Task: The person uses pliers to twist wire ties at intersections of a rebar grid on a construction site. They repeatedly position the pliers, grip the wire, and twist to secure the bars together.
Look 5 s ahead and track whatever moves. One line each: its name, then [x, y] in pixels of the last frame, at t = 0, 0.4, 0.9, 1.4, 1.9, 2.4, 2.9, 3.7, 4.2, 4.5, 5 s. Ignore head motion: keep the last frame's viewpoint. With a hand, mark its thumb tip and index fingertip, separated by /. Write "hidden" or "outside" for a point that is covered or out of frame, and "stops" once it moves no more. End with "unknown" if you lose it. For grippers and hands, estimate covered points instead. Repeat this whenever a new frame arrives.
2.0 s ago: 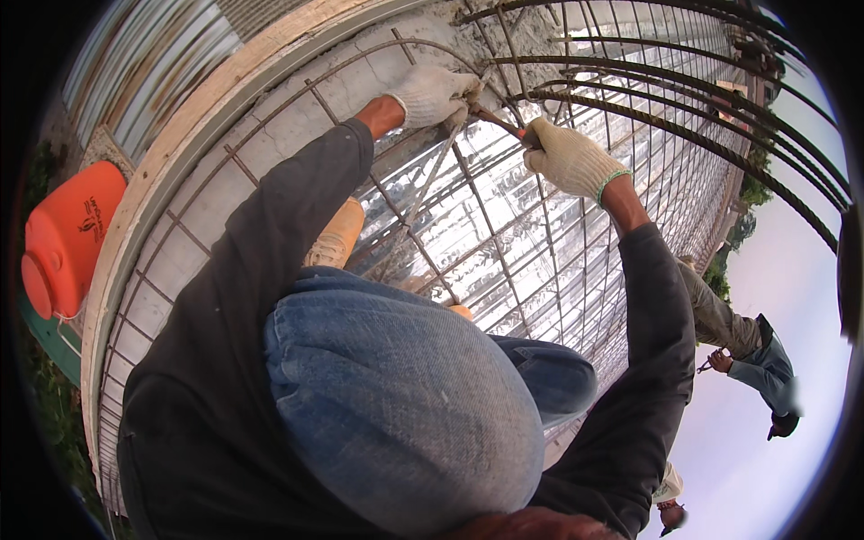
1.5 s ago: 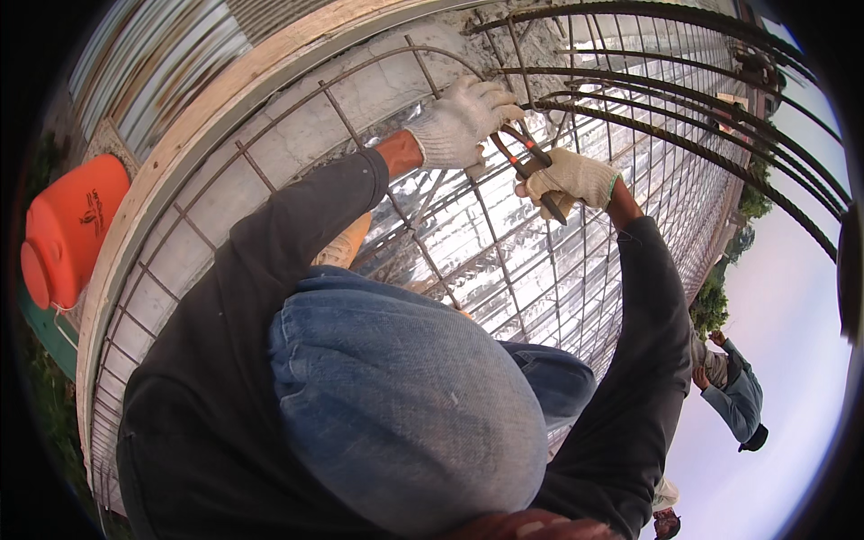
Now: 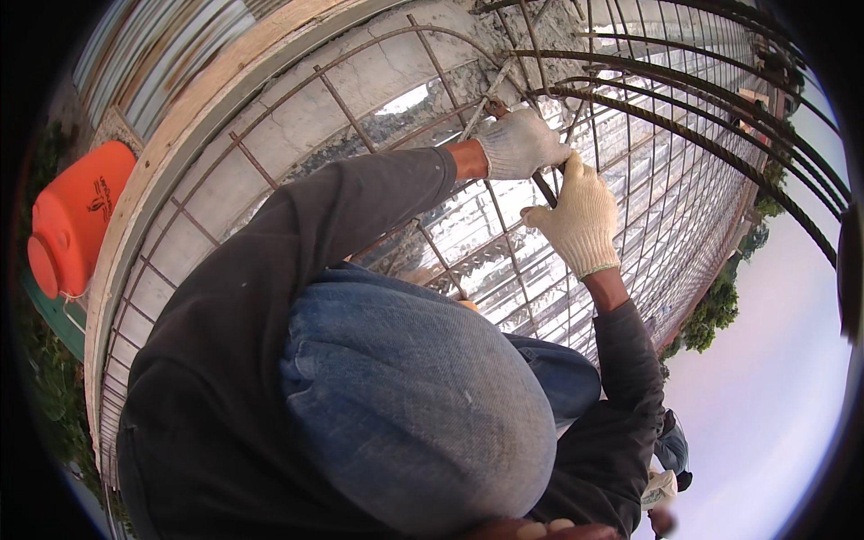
orange and black handled pliers: [533, 165] [543, 162] [545, 153] [531, 141] [540, 152] [537, 143] [537, 144] [527, 144] [525, 141] [525, 149] [527, 140]
left hand: [540, 158]/[550, 154] [527, 161]/[539, 153] [513, 171]/[526, 147] [543, 160]/[573, 137] [556, 148]/[560, 141] [544, 152]/[545, 142] [535, 166]/[547, 102] [460, 97]/[471, 105] [468, 70]/[476, 80] [472, 75]/[476, 97] [471, 80]/[477, 94]
right hand: [538, 209]/[571, 164] [549, 189]/[565, 172] [550, 182]/[567, 175] [556, 183]/[555, 191] [553, 175]/[584, 142] [550, 183]/[558, 170] [549, 178]/[568, 165] [549, 198]/[554, 172] [540, 184]/[551, 163] [536, 183]/[524, 186] [541, 190]/[555, 151]

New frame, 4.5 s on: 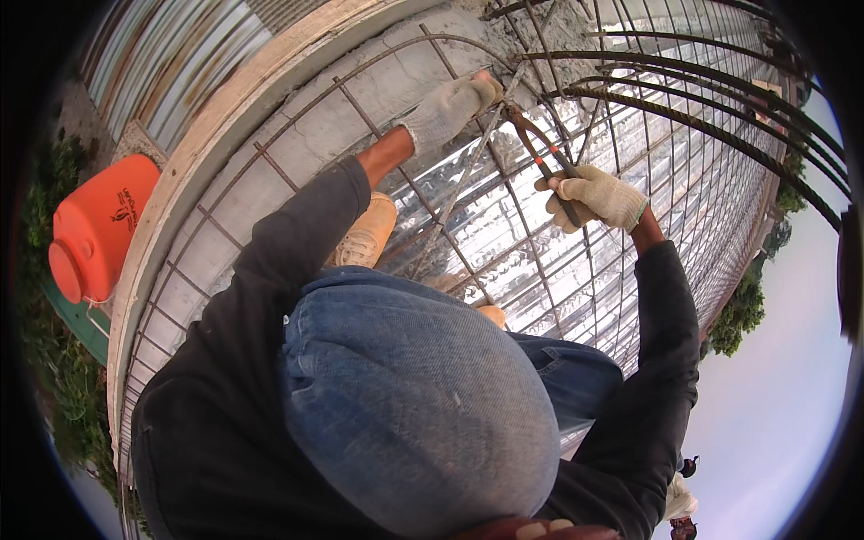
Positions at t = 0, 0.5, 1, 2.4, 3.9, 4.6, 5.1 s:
orange and black handled pliers: [543, 151] [544, 142] [534, 145] [576, 172] [567, 175] stops
bundle of thin tie wires: hidden hidden hidden [442, 111] [481, 183] [478, 171] [495, 156]
short piece of tie wire: hidden hidden hidden hidden [494, 214] [495, 201] [514, 185]
left hand: [485, 80]/[491, 102] [484, 86]/[492, 99] [481, 87]/[490, 93] [462, 131]/[452, 104] [494, 188]/[497, 189] [484, 151]/[494, 154] [504, 164]/[513, 161]
right hand: [555, 185]/[544, 189] [561, 191]/[573, 152] [562, 168]/[567, 158] [555, 195]/[562, 196] [497, 253]/[501, 224] [513, 230]/[503, 206] [521, 215]/[516, 186]

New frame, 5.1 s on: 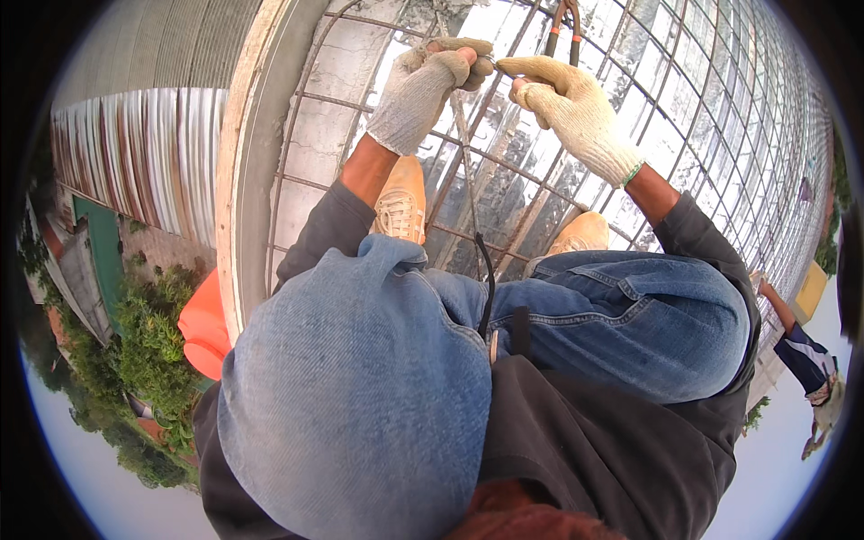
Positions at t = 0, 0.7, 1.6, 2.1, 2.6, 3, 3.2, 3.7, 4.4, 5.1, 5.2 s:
bundle of thin tie wires: [452, 54] hidden hidden hidden hidden hidden hidden hidden hidden [426, 68] [427, 68]
short piece of tie wire: [494, 66] hidden [450, 45] [446, 40] [437, 37] [445, 46] [445, 44] [444, 44] [448, 59] [455, 64] [456, 64]
left hand: [462, 54]/[479, 48] [457, 61]/[475, 64] [434, 82]/[425, 52] [433, 84]/[433, 54] [426, 84]/[430, 62] [435, 88]/[428, 61] [439, 91]/[426, 61] [438, 77]/[432, 65] [439, 68]/[430, 62] [435, 67]/[439, 57] [435, 66]/[438, 56]
right hand: [521, 89]/[502, 68] [524, 102]/[505, 92] [471, 32]/[463, 31] [460, 40]/[450, 44] [465, 37]/[455, 35] [472, 36]/[454, 34] [466, 35]/[455, 37] [461, 38]/[460, 38] [457, 44]/[472, 50] [473, 62]/[474, 66] [473, 64]/[475, 68]

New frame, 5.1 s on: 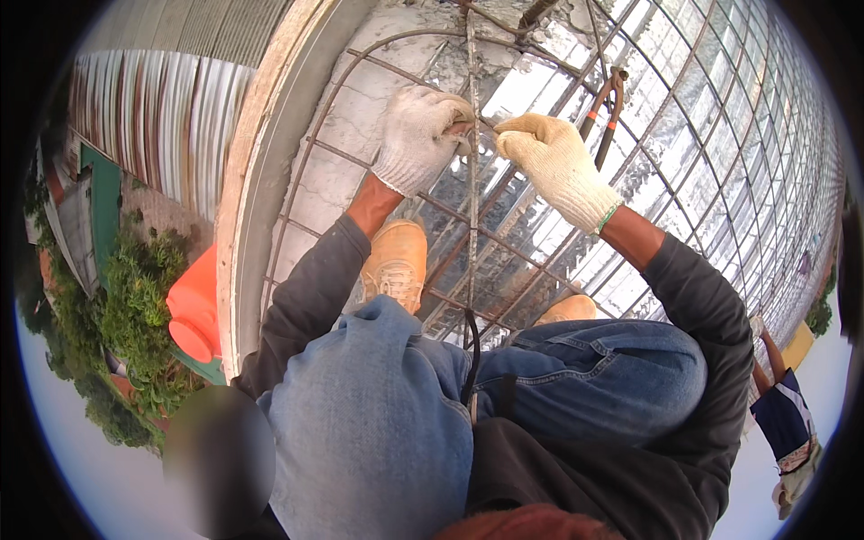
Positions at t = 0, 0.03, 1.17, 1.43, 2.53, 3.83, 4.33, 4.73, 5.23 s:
orange and black handled pliers: [603, 116] [603, 116] [603, 116] [603, 116] [603, 116] [606, 113] [608, 110] [542, 102] [542, 98]
bundle of thin tie wires: [452, 127] [453, 127] [433, 114] [406, 105] hidden hidden hidden hidden hidden
short piece of tie wire: [483, 127] [484, 127] [476, 106] [477, 111] [502, 79] [477, 108] stops
left hand: [461, 127]/[467, 117] [462, 126]/[467, 116] [470, 113]/[469, 103] [469, 100]/[471, 99] [528, 80]/[523, 61] [452, 107]/[446, 102] [460, 108]/[455, 110] stops
right hand: [502, 138]/[502, 133] [502, 141]/[503, 136] [483, 110]/[490, 101] [488, 114]/[494, 113] [493, 121]/[485, 109] [567, 121]/[618, 99] [614, 139]/[604, 99] [584, 110]/[583, 102] [575, 110]/[576, 99]

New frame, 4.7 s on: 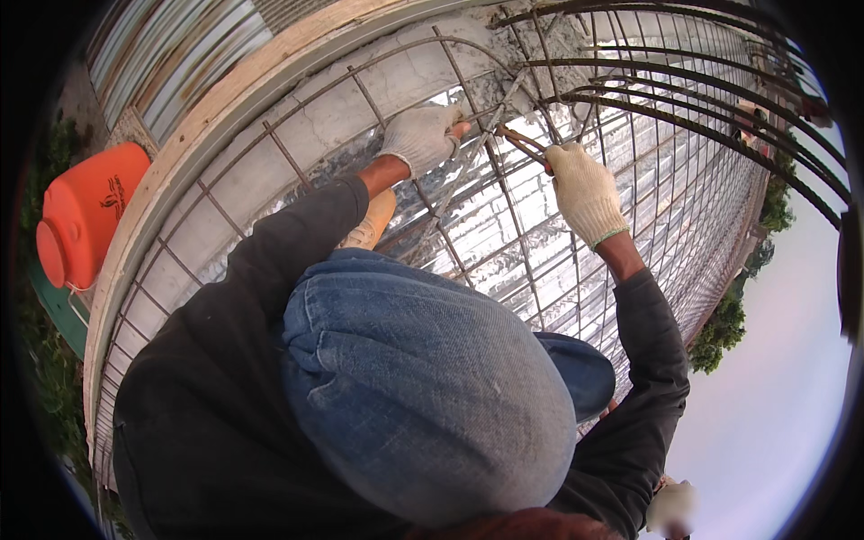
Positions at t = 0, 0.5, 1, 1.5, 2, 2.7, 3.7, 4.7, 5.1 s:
orange and black handled pliers: [535, 151] [537, 149] [524, 150] [536, 167] [533, 157] [533, 176] [541, 175] [530, 180] [536, 175]
left hand: [469, 126]/[453, 122] [467, 127]/[455, 123] [467, 127]/[451, 126] [471, 129]/[457, 123] [514, 163]/[523, 107] [531, 184]/[550, 171] [548, 176]/[544, 168] [546, 186]/[551, 172] [548, 178]/[551, 165]
right hand: [557, 170]/[557, 164] [552, 167]/[554, 161] [543, 164]/[548, 154] [545, 203]/[545, 186] [559, 187]/[568, 167] [548, 217]/[569, 189] [551, 213]/[557, 187] [548, 211]/[550, 220] [555, 202]/[568, 168]

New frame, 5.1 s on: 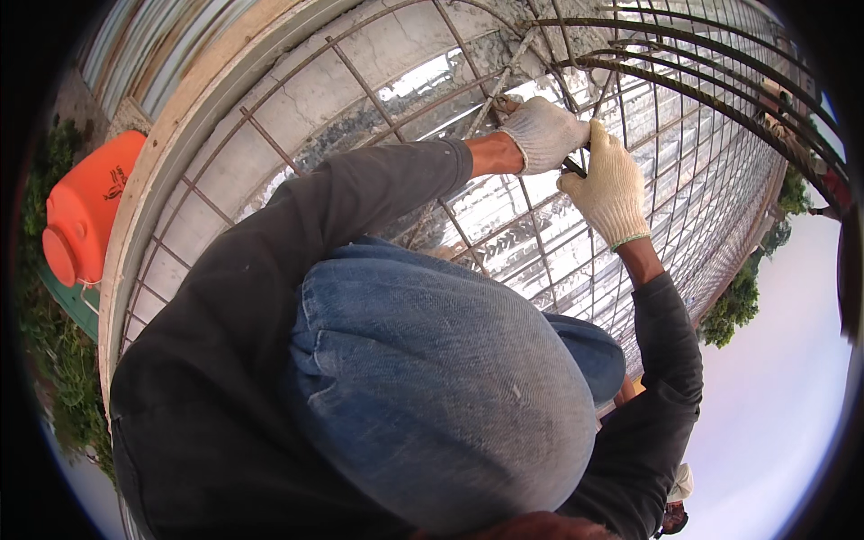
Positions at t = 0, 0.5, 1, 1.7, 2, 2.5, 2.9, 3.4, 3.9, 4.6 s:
orange and black handled pliers: [551, 146] [557, 142] [555, 146] [529, 192] [552, 211] [522, 168] [500, 169] [521, 177] [527, 175] [530, 176]
left hand: [564, 149]/[568, 134] [550, 156]/[562, 136] [545, 163]/[566, 137] [533, 219]/[566, 203] [496, 169]/[529, 134] [457, 116]/[463, 88] [461, 122]/[461, 87] [466, 130]/[466, 95] [473, 132]/[467, 97] [485, 86]/[472, 60]
right hand: [570, 176]/[586, 140] [568, 173]/[577, 163] [571, 177]/[587, 153] [539, 224]/[523, 234] [551, 240]/[555, 222] [525, 204]/[535, 181] [509, 195]/[512, 185] [544, 194]/[553, 185] [555, 213]/[558, 213] [562, 114]/[570, 103]

